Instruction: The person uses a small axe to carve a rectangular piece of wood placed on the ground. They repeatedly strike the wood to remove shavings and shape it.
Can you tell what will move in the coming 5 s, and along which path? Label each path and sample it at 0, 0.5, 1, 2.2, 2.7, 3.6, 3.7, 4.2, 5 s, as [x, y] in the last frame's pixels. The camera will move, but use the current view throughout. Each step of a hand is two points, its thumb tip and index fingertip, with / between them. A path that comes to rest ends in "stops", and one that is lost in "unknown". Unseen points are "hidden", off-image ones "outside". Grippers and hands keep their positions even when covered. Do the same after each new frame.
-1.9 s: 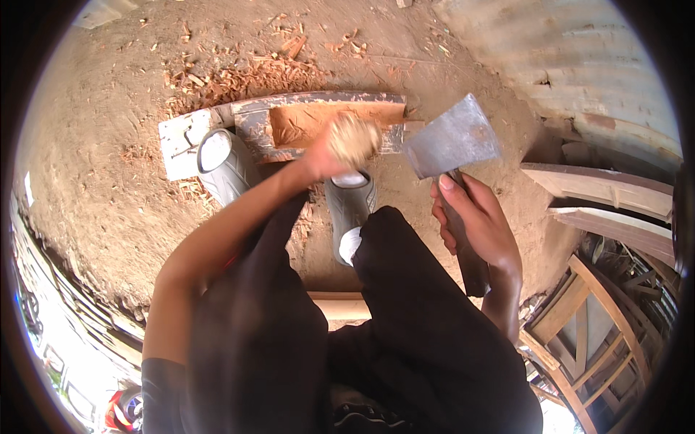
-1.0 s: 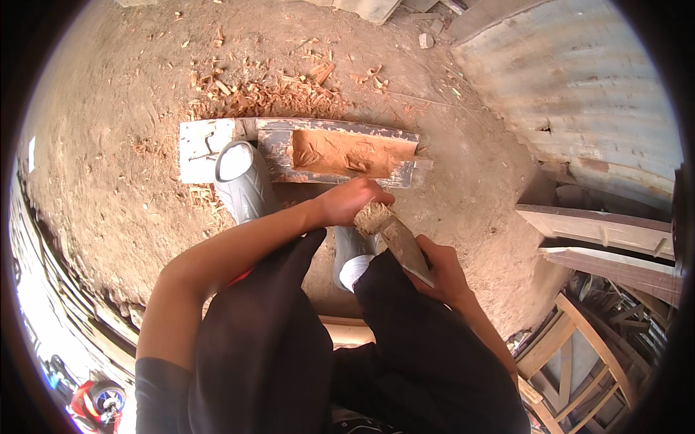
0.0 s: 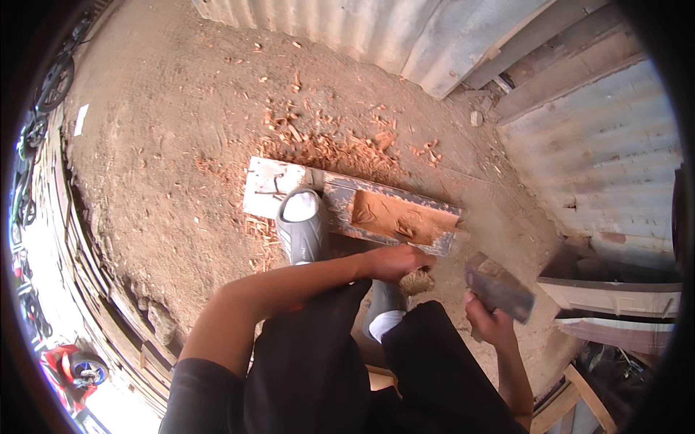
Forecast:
small axe with dark handle: [495, 295] [508, 231] [436, 269] [466, 257] [455, 271] [477, 277] [486, 271] [553, 271] [487, 245]
chisel with frayed wooden handle: [415, 276] [409, 273] [412, 273] [394, 222] [389, 202] [428, 207] [429, 207] [430, 208] [430, 220]
left hand: [409, 279]/[425, 270] [410, 295]/[413, 269] [413, 294]/[392, 282] [396, 206]/[383, 213] [403, 210]/[407, 199] [448, 227]/[443, 214] [447, 225]/[443, 212] [450, 228]/[447, 214] [447, 239]/[453, 221]
right hand: [466, 299]/[469, 297] [486, 243]/[491, 247] [434, 287]/[441, 292] [457, 276]/[465, 281] [445, 287]/[452, 293] [462, 290]/[464, 302] [471, 282]/[471, 296] [520, 268]/[506, 272] [468, 262]/[469, 267]

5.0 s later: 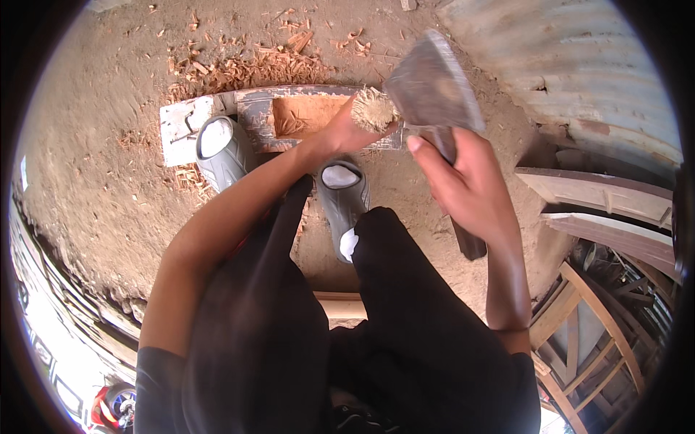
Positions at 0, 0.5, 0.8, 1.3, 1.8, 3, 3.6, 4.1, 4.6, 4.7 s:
small axe with dark handle: [439, 117] [448, 142] [408, 173] [480, 162] [488, 150] [471, 113] [500, 121] [458, 87] [483, 134] [470, 144]
chisel with frayed wooden handle: [370, 112] [376, 123] [388, 133] [378, 122] [366, 99] [355, 99] [380, 96] [380, 102] [381, 113] [380, 114]
left hand: [396, 129]/[399, 109] [396, 145]/[404, 118] [388, 165]/[398, 154] [400, 136]/[401, 123] [394, 110]/[387, 97] [389, 111]/[382, 107] [409, 109]/[404, 96] [408, 119]/[405, 103] [406, 130]/[407, 112] [408, 130]/[408, 114]
right hand: [415, 142]/[421, 151] [405, 150]/[410, 162] [392, 187]/[395, 179] [456, 173]/[455, 181] [466, 161]/[458, 173] [449, 129]/[460, 156] [472, 130]/[475, 159] [434, 105]/[438, 134] [413, 154]/[416, 154] [415, 150]/[420, 157]

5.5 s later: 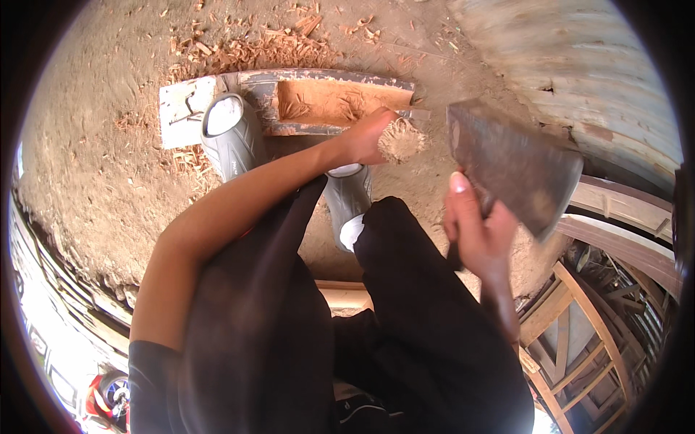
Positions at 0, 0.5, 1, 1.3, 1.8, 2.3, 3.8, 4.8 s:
small axe with dark handle: [497, 182] [484, 170] [467, 151] [576, 111] [484, 46] [455, 102] [477, 156] [487, 75]
chisel with frayed wooden handle: [399, 140] [367, 75] [375, 74] [379, 75] [386, 84] [379, 91] [377, 93] [398, 89]
left hand: [402, 156]/[407, 128] [394, 96]/[389, 93] [404, 88]/[395, 76] [409, 91]/[404, 74] [412, 97]/[413, 84] [412, 108]/[411, 96] [410, 104]/[398, 98] [426, 106]/[429, 89]
right hand: [437, 189]/[437, 181] [455, 174]/[461, 202] [446, 163]/[451, 191] [536, 79]/[512, 118] [444, 61]/[453, 94] [439, 118]/[449, 142] [459, 169]/[464, 192] [452, 89]/[460, 117]

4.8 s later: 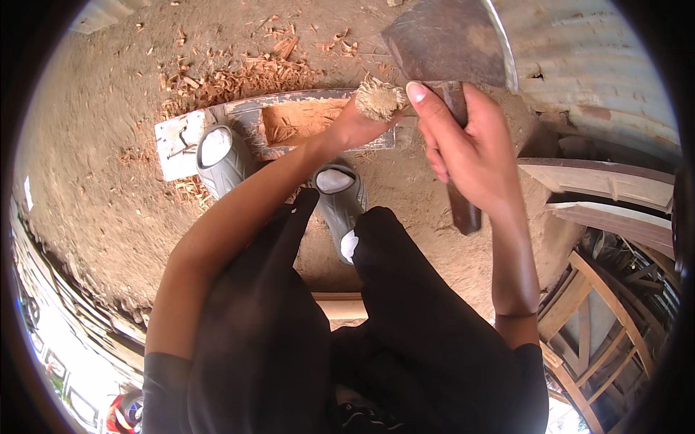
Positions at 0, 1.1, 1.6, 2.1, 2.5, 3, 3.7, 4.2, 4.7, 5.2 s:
small axe with dark handle: [448, 76] [443, 123] [498, 164] [480, 177] [470, 180] [468, 175] [450, 129] [449, 75] [448, 56] [411, 76]
chisel with frayed wooden handle: [378, 101] [382, 113] [391, 123] [400, 173] [388, 182] [334, 96] [358, 82] [361, 81] [369, 81] [372, 85]
left hand: [407, 114]/[409, 96] [408, 134]/[411, 103] [409, 139]/[411, 119] [401, 179]/[417, 166] [398, 195]/[409, 188] [372, 86]/[366, 84] [388, 87]/[382, 77] [390, 88]/[383, 72] [398, 89]/[392, 69] [404, 96]/[401, 73]
right hand: [412, 97]/[429, 124] [409, 135]/[408, 151] [445, 161]/[451, 188] [455, 188]/[455, 197] [449, 190]/[449, 197] [448, 187]/[451, 206] [424, 148]/[438, 179] [416, 91]/[425, 124] [420, 64]/[427, 99] [400, 96]/[417, 119]

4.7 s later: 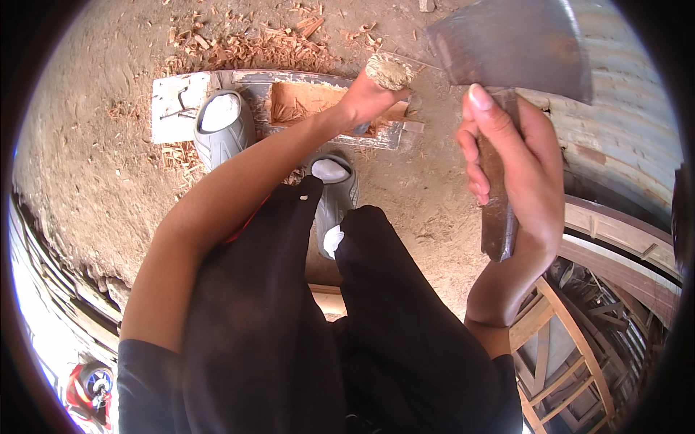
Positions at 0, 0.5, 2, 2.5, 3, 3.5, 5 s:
small axe with dark handle: [500, 82] [440, 86] [522, 107] [466, 142] [422, 140] [413, 139] [421, 202]
chisel with frayed wooden handle: [386, 78] [388, 83] [390, 98] [390, 103] [375, 104] [364, 100] [383, 151]
left hand: [413, 93]/[410, 71] [418, 101]/[419, 77] [411, 115]/[414, 98] [407, 120]/[411, 100] [403, 132]/[408, 102] [402, 131]/[408, 108] [378, 175]/[396, 144]
right hand: [476, 84]/[465, 116] [425, 102]/[435, 128] [471, 108]/[477, 142] [430, 142]/[433, 166] [407, 163]/[416, 175] [403, 170]/[402, 173] [405, 209]/[408, 204]

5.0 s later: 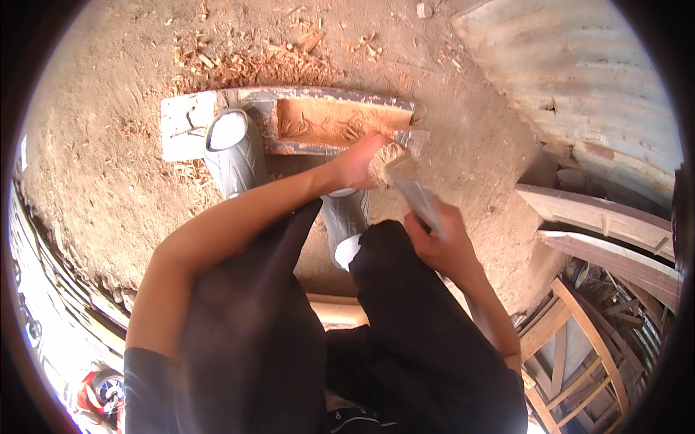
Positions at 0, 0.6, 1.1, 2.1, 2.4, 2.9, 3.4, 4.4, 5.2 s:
small axe with dark handle: [425, 210] [459, 204] [451, 209] [522, 84] [469, 83] [464, 130] [425, 138] [414, 167] [459, 179]
chisel with frayed wooden handle: [387, 162] [384, 191] [358, 105] [395, 96] [391, 100] [386, 107] [380, 106] [380, 116] [379, 194]
left hand: [383, 185]/[399, 154] [386, 200]/[395, 190] [396, 111]/[382, 106] [423, 116]/[422, 93] [416, 119]/[416, 99] [411, 125]/[410, 95] [415, 132]/[414, 106] [412, 145]/[415, 122] [380, 208]/[384, 203]
right hand: [409, 219]/[411, 213] [441, 212]/[439, 216] [433, 219]/[433, 216] [487, 76]/[474, 110] [442, 94]/[446, 124] [421, 144]/[425, 161] [416, 155]/[417, 175] [403, 181]/[411, 196] [442, 192]/[439, 205]

